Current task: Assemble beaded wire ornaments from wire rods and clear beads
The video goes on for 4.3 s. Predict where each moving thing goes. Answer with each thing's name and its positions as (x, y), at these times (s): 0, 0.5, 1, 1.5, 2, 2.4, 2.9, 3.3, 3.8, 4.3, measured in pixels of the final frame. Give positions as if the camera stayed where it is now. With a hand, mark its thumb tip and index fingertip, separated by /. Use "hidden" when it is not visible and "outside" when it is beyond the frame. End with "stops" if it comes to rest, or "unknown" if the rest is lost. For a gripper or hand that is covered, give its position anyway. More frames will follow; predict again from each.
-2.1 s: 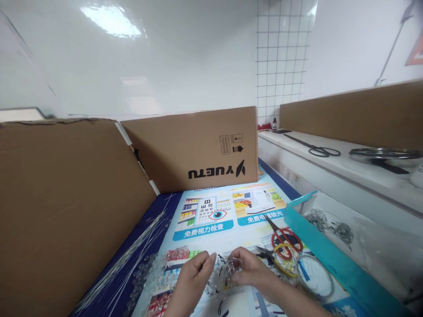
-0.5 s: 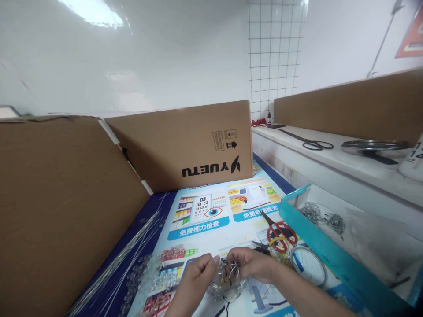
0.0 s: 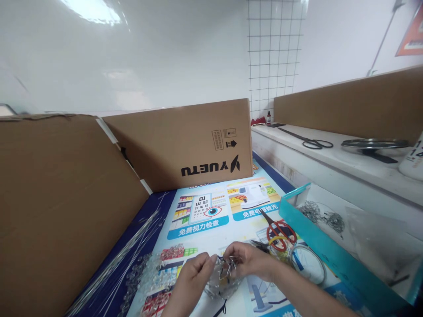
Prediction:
beaded wire ornament: (223, 277) (217, 272) (212, 272) (215, 279) (215, 277) (204, 269) (208, 270) (220, 272) (230, 281) (220, 281)
left hand: (215, 255)/(203, 273) (207, 251)/(195, 269) (202, 249)/(191, 268) (208, 250)/(199, 270) (208, 251)/(196, 268) (199, 245)/(188, 263) (203, 251)/(192, 270) (216, 263)/(208, 279) (229, 274)/(221, 288) (214, 263)/(202, 281)
right hand: (236, 281)/(228, 259) (236, 266)/(235, 261) (241, 278)/(220, 276) (233, 281)/(216, 282) (234, 278)/(217, 274) (243, 269)/(223, 268) (239, 253)/(232, 253) (229, 272)/(223, 258) (230, 275)/(225, 266) (232, 297)/(218, 264)

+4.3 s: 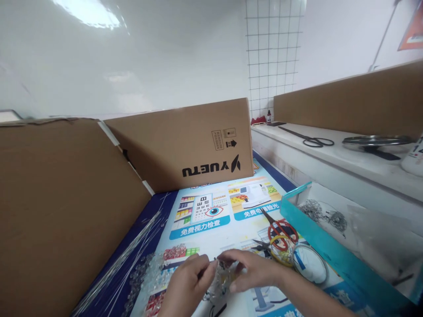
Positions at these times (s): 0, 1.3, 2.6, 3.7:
right hand: (233, 297)/(219, 264) (228, 278)/(220, 267) (225, 276)/(222, 268) outside/(219, 253)

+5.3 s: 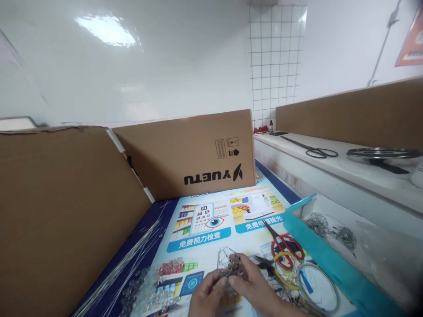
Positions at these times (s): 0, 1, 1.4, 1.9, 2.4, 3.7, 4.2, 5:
beaded wire ornament: (229, 271) (225, 269) (223, 270) (224, 270) (228, 273) (226, 281) (221, 284) (222, 284)
right hand: (232, 277)/(229, 263) (235, 280)/(237, 273) (236, 275)/(233, 265) (237, 271)/(235, 276) (236, 268)/(237, 274) (239, 267)/(236, 272) (232, 275)/(228, 284) (232, 281)/(231, 290)

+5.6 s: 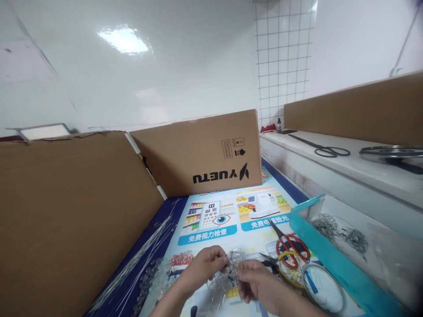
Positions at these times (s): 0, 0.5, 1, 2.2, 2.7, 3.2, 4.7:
beaded wire ornament: (229, 273) (234, 268) (234, 266) (234, 264) (231, 270) stops
left hand: (228, 258)/(227, 264) (229, 265)/(230, 257) (229, 285)/(226, 257) (222, 273)/(220, 252) unknown
right hand: (239, 273)/(239, 276) (244, 267)/(245, 269) (244, 269)/(244, 268) (244, 260)/(244, 257) (240, 263)/(243, 263) (241, 267)/(241, 258) (244, 267)/(240, 252)

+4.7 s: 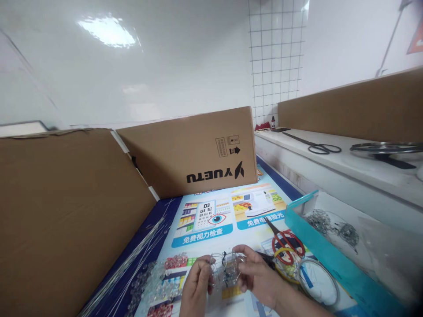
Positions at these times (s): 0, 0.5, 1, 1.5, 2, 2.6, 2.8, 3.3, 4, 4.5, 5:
left hand: (209, 263)/(213, 263) (208, 260)/(213, 269) (209, 263)/(214, 273) (213, 267)/(213, 267) (210, 267)/(209, 251) (207, 259)/(217, 258) (208, 258)/(214, 259) (208, 260)/(214, 258) (209, 260)/(219, 259) (210, 258)/(216, 261) (211, 260)/(217, 257)
right hand: (241, 266)/(237, 251) (239, 253)/(238, 252) (240, 254)/(238, 255) (243, 252)/(241, 249) (243, 251)/(241, 248) (233, 261)/(234, 257) (233, 263)/(233, 258) (238, 257)/(237, 253) stops

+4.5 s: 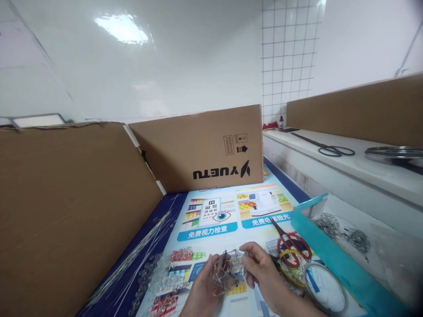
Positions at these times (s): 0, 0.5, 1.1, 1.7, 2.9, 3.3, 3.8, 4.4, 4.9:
beaded wire ornament: (229, 271) (231, 268) (233, 262) (233, 263) (231, 269) (230, 272) (233, 269) (235, 264) (236, 263)
left hand: (216, 255)/(222, 258) (217, 256)/(223, 254) (222, 264)/(222, 260) (221, 264)/(225, 264) (223, 266)/(229, 258) (219, 275)/(226, 269) (219, 270)/(226, 259) (223, 270)/(226, 257) (222, 267)/(221, 259)
right hand: (244, 256)/(243, 253) (245, 255)/(244, 251) (247, 251)/(246, 247) (246, 252)/(246, 248) (246, 254)/(244, 251) (245, 255)/(243, 252) (246, 252)/(245, 248) stops

